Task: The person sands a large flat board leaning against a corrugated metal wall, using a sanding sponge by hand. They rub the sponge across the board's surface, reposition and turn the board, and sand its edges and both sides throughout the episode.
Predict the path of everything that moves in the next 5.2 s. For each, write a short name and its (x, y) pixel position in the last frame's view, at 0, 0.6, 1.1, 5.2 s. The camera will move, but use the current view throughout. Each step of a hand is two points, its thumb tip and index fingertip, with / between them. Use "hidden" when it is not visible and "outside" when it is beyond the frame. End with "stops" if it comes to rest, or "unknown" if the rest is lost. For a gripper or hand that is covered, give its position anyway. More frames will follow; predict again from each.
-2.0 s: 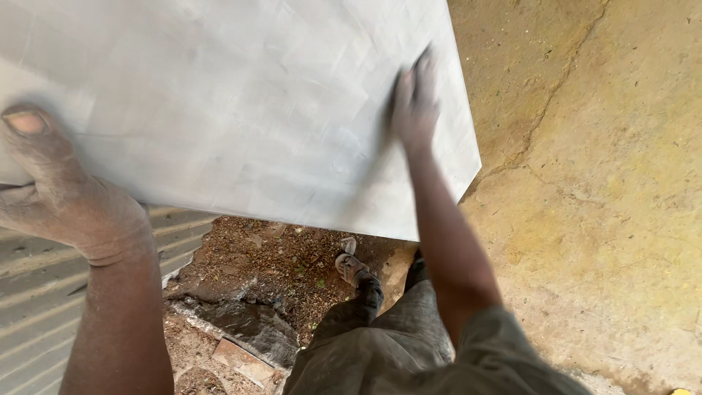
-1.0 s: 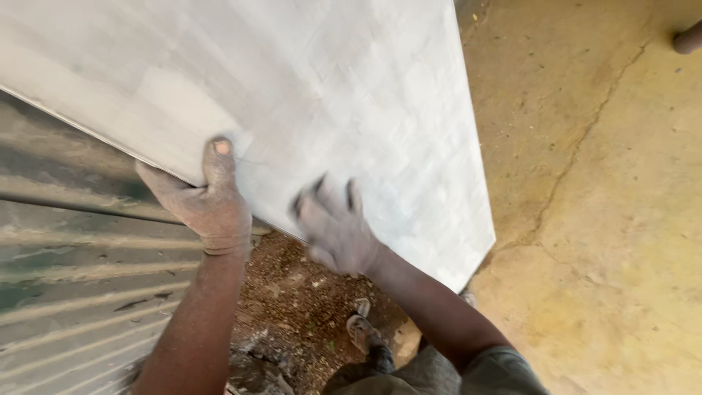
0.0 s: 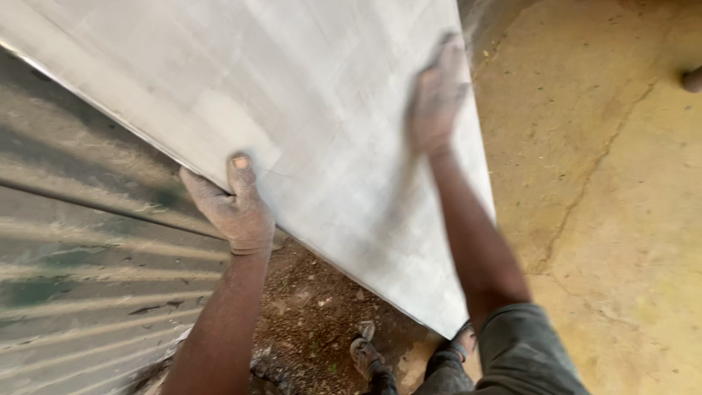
large flat white board: (307, 121) (331, 167) (329, 171) (343, 198)
dark sanding sponge: (441, 64) (371, 237) (403, 239) (432, 277)
left hand: (239, 161)/(200, 151) (222, 156)/(152, 150) (192, 166)/(157, 153) (205, 220)/(165, 192)
right hand: (391, 102)/(409, 63) (357, 243)/(372, 208) (393, 242)/(417, 222) (376, 239)/(404, 220)

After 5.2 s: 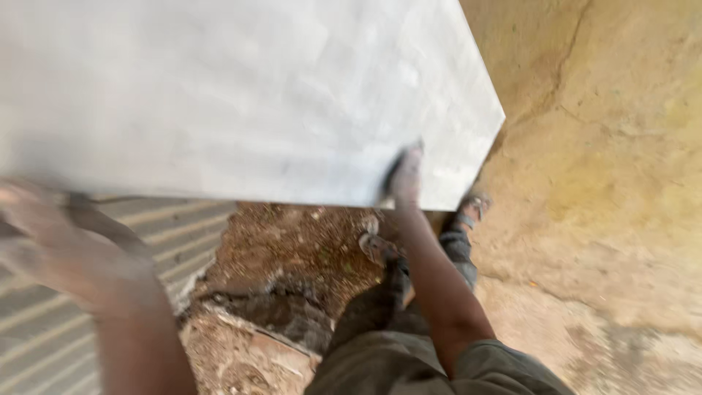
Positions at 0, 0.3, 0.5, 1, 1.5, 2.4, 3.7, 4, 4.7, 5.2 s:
large flat white board: (252, 99) (236, 60) (227, 47) (227, 53) (228, 57) outside hidden outside outside (588, 64)
dark sanding sponge: (403, 165) (290, 79) (427, 73) (414, 3) outside hidden hidden outside outside outside
left hand: (36, 201)/outside (123, 207)/(19, 198) (88, 205)/outside unknown
right hand: (319, 140)/(348, 102) (292, 133)/(306, 77) (394, 41)/(419, 25) (413, 16)/outside (431, 41)/(423, 3) unknown

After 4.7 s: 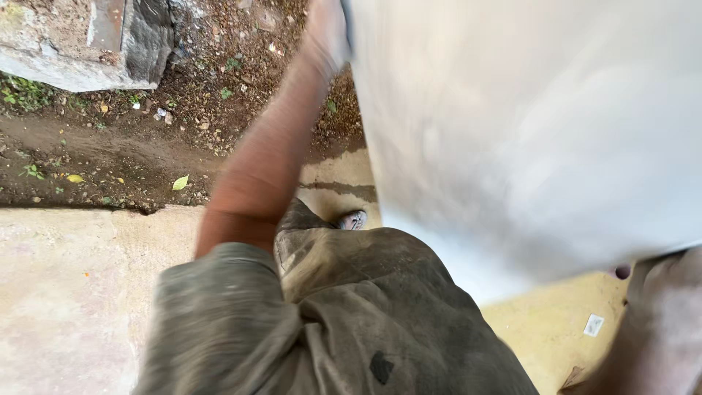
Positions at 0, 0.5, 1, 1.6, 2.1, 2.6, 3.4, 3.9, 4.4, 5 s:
large flat white board: (516, 132) (493, 70) outside outside outside outside outside outside outside outside
dark sanding sponge: (541, 187) (610, 135) (572, 19) outside (489, 12) (407, 26) outside outside outside outside
left hand: outside (288, 10)/outside outside outside outside (379, 49)/(380, 62) outside outside outside outside
right hand: (654, 241)/(662, 211) (581, 113)/(603, 86) outside outside (476, 21)/(494, 17) (386, 65)/(430, 20) outside outside outside outside

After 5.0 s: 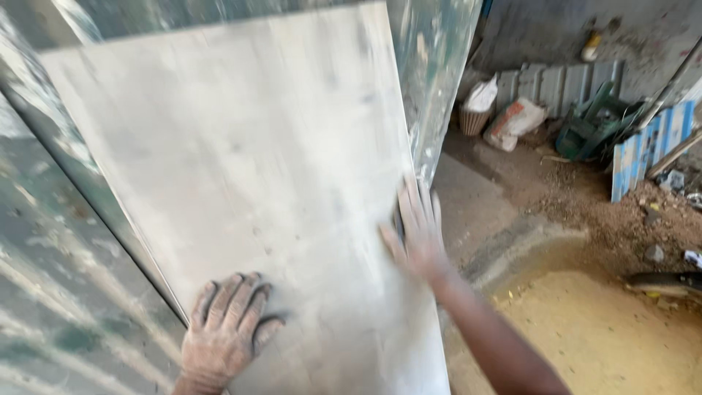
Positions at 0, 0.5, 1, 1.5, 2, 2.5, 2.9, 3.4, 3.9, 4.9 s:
large flat white board: (274, 230) (304, 230) (311, 242) (317, 241) (311, 241) (310, 240) (310, 237) (323, 250) (314, 253) outside
dark sanding sponge: (408, 214) (398, 109) (170, 46) (196, 50) (341, 51) (166, 68) (217, 93) (133, 68) (185, 146) outside
left hand: (280, 319)/(263, 289) (291, 319)/(275, 284) (296, 313)/(282, 277) (299, 307)/(290, 273) (302, 304)/(292, 272) (301, 305)/(292, 272) (307, 298)/(298, 267) outside/(299, 367) outside/(303, 370) outside
right hand: (385, 222)/(408, 184) (365, 106)/(390, 64) (186, 92)/(183, 68) (202, 84)/(206, 51) (262, 66)/(277, 20) (209, 101)/(202, 53) (222, 119)/(215, 70) (115, 155)/(123, 88) (148, 191)/(155, 129) outside

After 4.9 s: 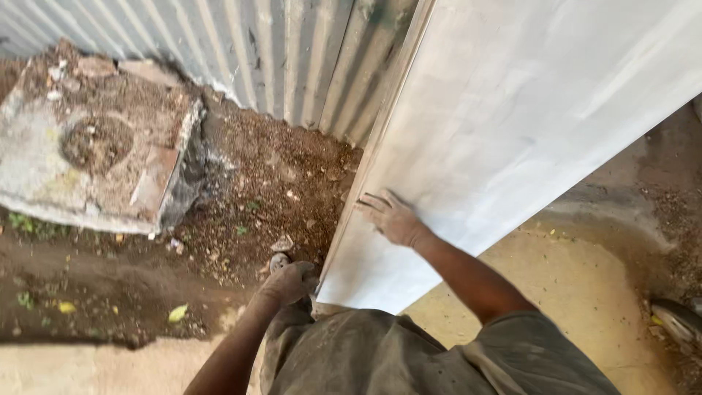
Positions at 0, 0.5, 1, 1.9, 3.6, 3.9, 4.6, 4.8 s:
large flat white board: (483, 126) (483, 126) (483, 126) (483, 126) outside (600, 1) (573, 4) (571, 18)
dark sanding sponge: (378, 204) (376, 186) (384, 111) (386, 222) outside outside outside outside
left hand: (317, 284)/(314, 277) (342, 309)/(333, 296) (314, 288)/(314, 279) (405, 237)/(405, 213) outside outside (427, 20)/outside outside
right hand: (360, 189)/(360, 162) (376, 143)/(366, 110) (379, 123)/(362, 86) (377, 236)/(369, 207) (543, 100)/(590, 79) (547, 99)/(591, 81) (642, 92)/(632, 108) (647, 93)/(628, 106)

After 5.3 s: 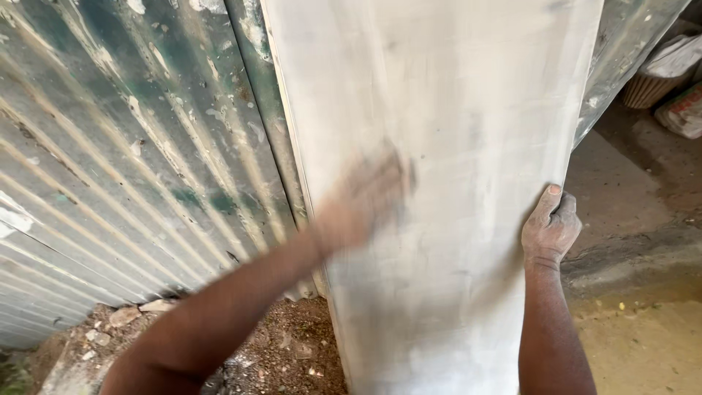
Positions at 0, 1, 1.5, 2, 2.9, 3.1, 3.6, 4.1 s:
large flat white board: (444, 181) (422, 167) (413, 161) (398, 147) (382, 148) (385, 162) (396, 143) (384, 150)
dark sanding sponge: (395, 178) (414, 18) outside (484, 146) (522, 162) outside outside outside
left hand: (390, 161)/(398, 124) (415, 91)/(427, 51) (447, 39)/outside (479, 151)/(496, 120) (517, 187)/(549, 158) (566, 52)/outside outside outside
right hand: (554, 185)/(550, 194) (547, 192)/(543, 198) (545, 193)/(535, 201) (542, 197)/(530, 207) (550, 208)/(544, 191) (549, 207)/(552, 192) (533, 206)/(533, 199) (528, 204)/(530, 195)

